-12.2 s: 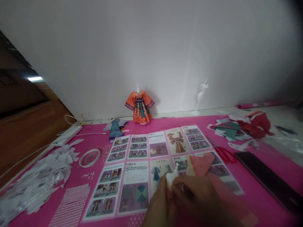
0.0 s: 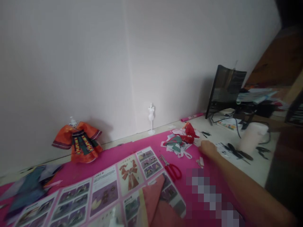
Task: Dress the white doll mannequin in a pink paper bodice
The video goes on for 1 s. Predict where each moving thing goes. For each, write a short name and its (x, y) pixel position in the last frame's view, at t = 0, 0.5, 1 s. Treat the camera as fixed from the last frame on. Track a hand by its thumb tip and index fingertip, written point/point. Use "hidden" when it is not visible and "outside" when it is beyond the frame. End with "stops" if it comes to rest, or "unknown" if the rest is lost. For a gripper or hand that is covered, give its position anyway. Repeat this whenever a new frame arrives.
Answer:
right hand: (198, 145)/(201, 146) outside outside

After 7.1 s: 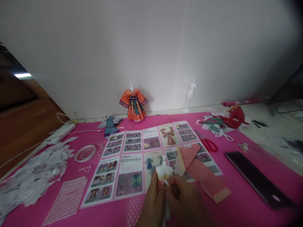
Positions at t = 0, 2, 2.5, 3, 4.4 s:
thin white stick tool: (167, 183) (166, 191) (167, 189) (165, 187) (166, 184)
right hand: (169, 187)/(168, 192) (170, 196)/(166, 199) (171, 194)/(168, 198) (169, 192)/(166, 196) (168, 187)/(168, 194)

